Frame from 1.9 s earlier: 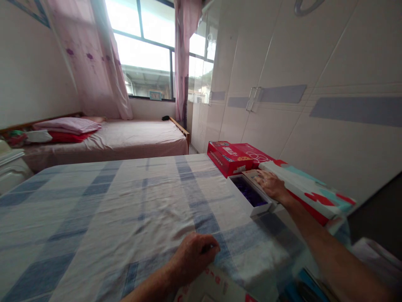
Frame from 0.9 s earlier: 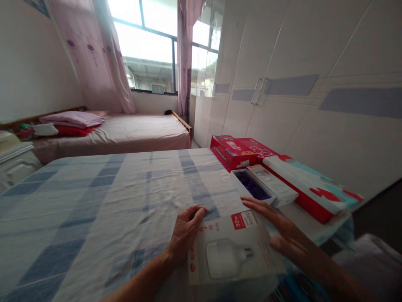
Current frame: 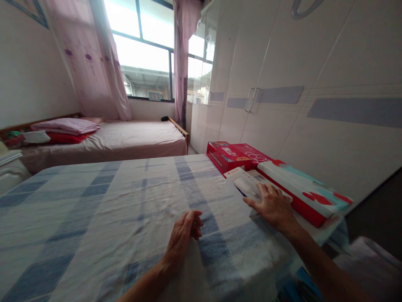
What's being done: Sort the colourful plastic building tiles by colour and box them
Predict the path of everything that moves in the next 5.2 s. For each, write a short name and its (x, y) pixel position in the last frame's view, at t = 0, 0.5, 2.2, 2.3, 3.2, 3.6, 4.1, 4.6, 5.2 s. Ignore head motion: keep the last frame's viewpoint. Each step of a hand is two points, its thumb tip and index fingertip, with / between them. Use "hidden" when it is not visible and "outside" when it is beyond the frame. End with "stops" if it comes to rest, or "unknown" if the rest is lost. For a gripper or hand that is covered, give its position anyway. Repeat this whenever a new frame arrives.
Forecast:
light-bulb printed cardboard lid: (247, 185) (246, 185) (248, 189) (249, 188) (249, 188) (254, 190) stops
left hand: (195, 210)/(203, 215) (199, 212)/(204, 217) (200, 214)/(206, 221) (200, 214)/(206, 221) (201, 215)/(207, 222) (201, 215)/(208, 221) (202, 216)/(208, 222) (202, 216)/(208, 223) (196, 221)/(205, 212)
right hand: (246, 195)/(258, 184) (242, 193)/(254, 192) (240, 176)/(244, 169) (243, 182)/(247, 174) (237, 184)/(245, 184) (266, 184)/(260, 180) (268, 200)/(269, 188) (258, 205)/(259, 190) (199, 194)/(196, 188)

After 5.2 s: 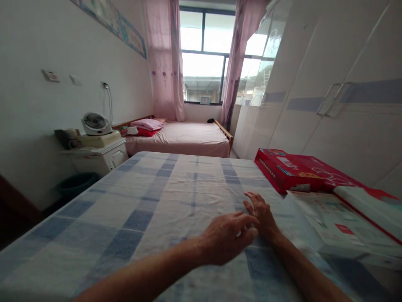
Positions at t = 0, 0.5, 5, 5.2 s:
left hand: (251, 226)/(259, 222) (160, 190)/(158, 182) unknown

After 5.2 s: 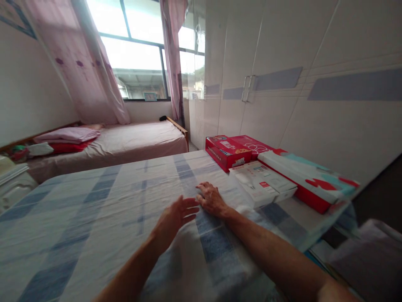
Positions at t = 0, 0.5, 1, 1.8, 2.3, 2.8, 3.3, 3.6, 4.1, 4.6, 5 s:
light-bulb printed cardboard lid: (253, 182) (253, 182) (253, 182) (253, 182) (249, 182) (248, 182) (245, 183) (220, 195) (201, 202) (195, 200) (174, 182)
small white box: (251, 195) (251, 195) (251, 195) (251, 195) (246, 194) (245, 195) (243, 196) (223, 211) (210, 213) (194, 216) (164, 195)
purple plastic tiles: hidden hidden hidden hidden hidden hidden hidden hidden (220, 203) (185, 193) (161, 187)
left hand: (187, 197)/(199, 201) (168, 193)/(187, 195) (171, 193)/(187, 196) (174, 194)/(188, 198) (174, 194)/(188, 198) (175, 195)/(188, 198) (175, 195)/(189, 199) (178, 196)/(190, 199) (187, 198)/(197, 192) (186, 202)/(188, 189) (146, 189)/(162, 185)
right hand: (199, 195)/(196, 187) (203, 191)/(200, 183) (204, 190)/(200, 182) (252, 197)/(270, 177) (256, 198)/(268, 179) (257, 201)/(266, 186) (251, 201)/(258, 187) (228, 215)/(234, 197) (226, 202)/(228, 191) (199, 199)/(199, 189) (176, 187)/(174, 184)

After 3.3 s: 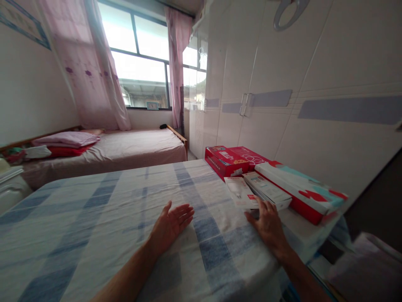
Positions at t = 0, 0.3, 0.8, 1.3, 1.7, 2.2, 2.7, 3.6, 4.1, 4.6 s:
light-bulb printed cardboard lid: (242, 193) (219, 204) (200, 210) (195, 208) (174, 190) (155, 197) (159, 204) (156, 208) (155, 210) (158, 198)
small white box: (241, 206) (221, 219) (210, 221) (194, 223) (165, 202) (104, 222) outside (50, 214) (52, 206) (114, 208)
purple plastic tiles: hidden hidden (218, 211) (185, 201) (162, 194) (106, 220) (18, 240) (46, 250) stops
left hand: (175, 203)/(188, 207) (178, 204)/(190, 206) (187, 206)/(197, 200) (187, 209)/(188, 197) (148, 195)/(163, 192) (84, 221)/(110, 216) outside/(8, 244) (48, 236)/(23, 211) (50, 229)/(24, 203) (94, 214)/(110, 206)
right hand: (247, 210)/(254, 197) (226, 224)/(232, 206) (224, 210)/(226, 200) (199, 206)/(198, 197) (177, 195)/(174, 192) (160, 204)/(155, 206) (166, 207)/(161, 207) (164, 208)/(159, 212) (165, 208)/(158, 212) (163, 203)/(158, 207)

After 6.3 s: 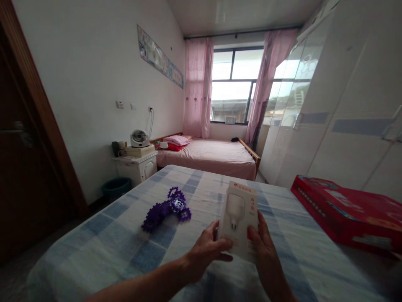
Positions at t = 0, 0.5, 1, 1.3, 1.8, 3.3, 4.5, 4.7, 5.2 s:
light-bulb printed cardboard lid: (239, 220) (167, 167) (186, 170) stops
small white box: (235, 229) (166, 173) (183, 177) stops
cardboard lid with text and plain back: hidden hidden hidden outside outside (275, 221) (270, 214) (269, 217) (276, 218)
small white box: hidden hidden hidden outside outside (267, 243) (246, 234) (241, 232) (161, 191)
teal plastic tiles: hidden hidden hidden hidden hidden (266, 237) (245, 230) (240, 228) (163, 192)
left hand: (231, 239)/(231, 222) (159, 169)/(160, 170) (178, 166)/(175, 169) (214, 194)/(213, 190) (254, 268)/(259, 261) (247, 240)/(245, 234) (235, 218)/(258, 228) (228, 215)/(251, 224) (154, 184)/(163, 185)
right hand: (253, 223)/(257, 210) (243, 228)/(246, 219) (240, 231)/(242, 222) (240, 232)/(242, 220) outside (279, 239)/(277, 238) (275, 231)/(266, 230) (275, 232)/(267, 232) (280, 240)/(279, 233)

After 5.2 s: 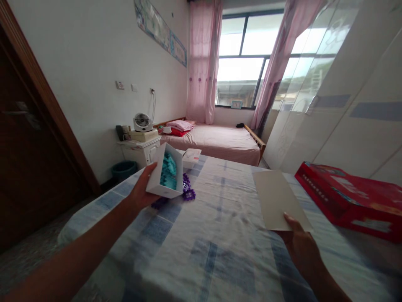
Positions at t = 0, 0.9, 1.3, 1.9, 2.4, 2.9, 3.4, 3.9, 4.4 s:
cardboard lid with text and plain back: (279, 200) (269, 203) (270, 203) (269, 204) (275, 199) (239, 206) (237, 212) (241, 211) (215, 162)
small white box: (166, 172) (168, 177) (167, 171) (154, 160) (233, 204) (233, 220) (233, 222) (237, 224) (215, 170)
teal plastic tiles: (168, 171) (174, 186) stops
left hand: (160, 165)/(168, 167) (171, 172)/(168, 169) (167, 171)/(162, 158) (145, 161)/(156, 158) (220, 194)/(229, 195) (225, 194)/(239, 196) (228, 199)/(237, 198) (222, 195)/(234, 200) (234, 222)/(238, 221)
right hand: (280, 219)/(279, 214) (278, 219)/(271, 218) (276, 216)/(270, 216) (274, 214)/(269, 217) (279, 214)/(273, 209) (245, 233)/(240, 208) (246, 230)/(251, 203) (258, 211)/(246, 205) (221, 162)/(219, 166)

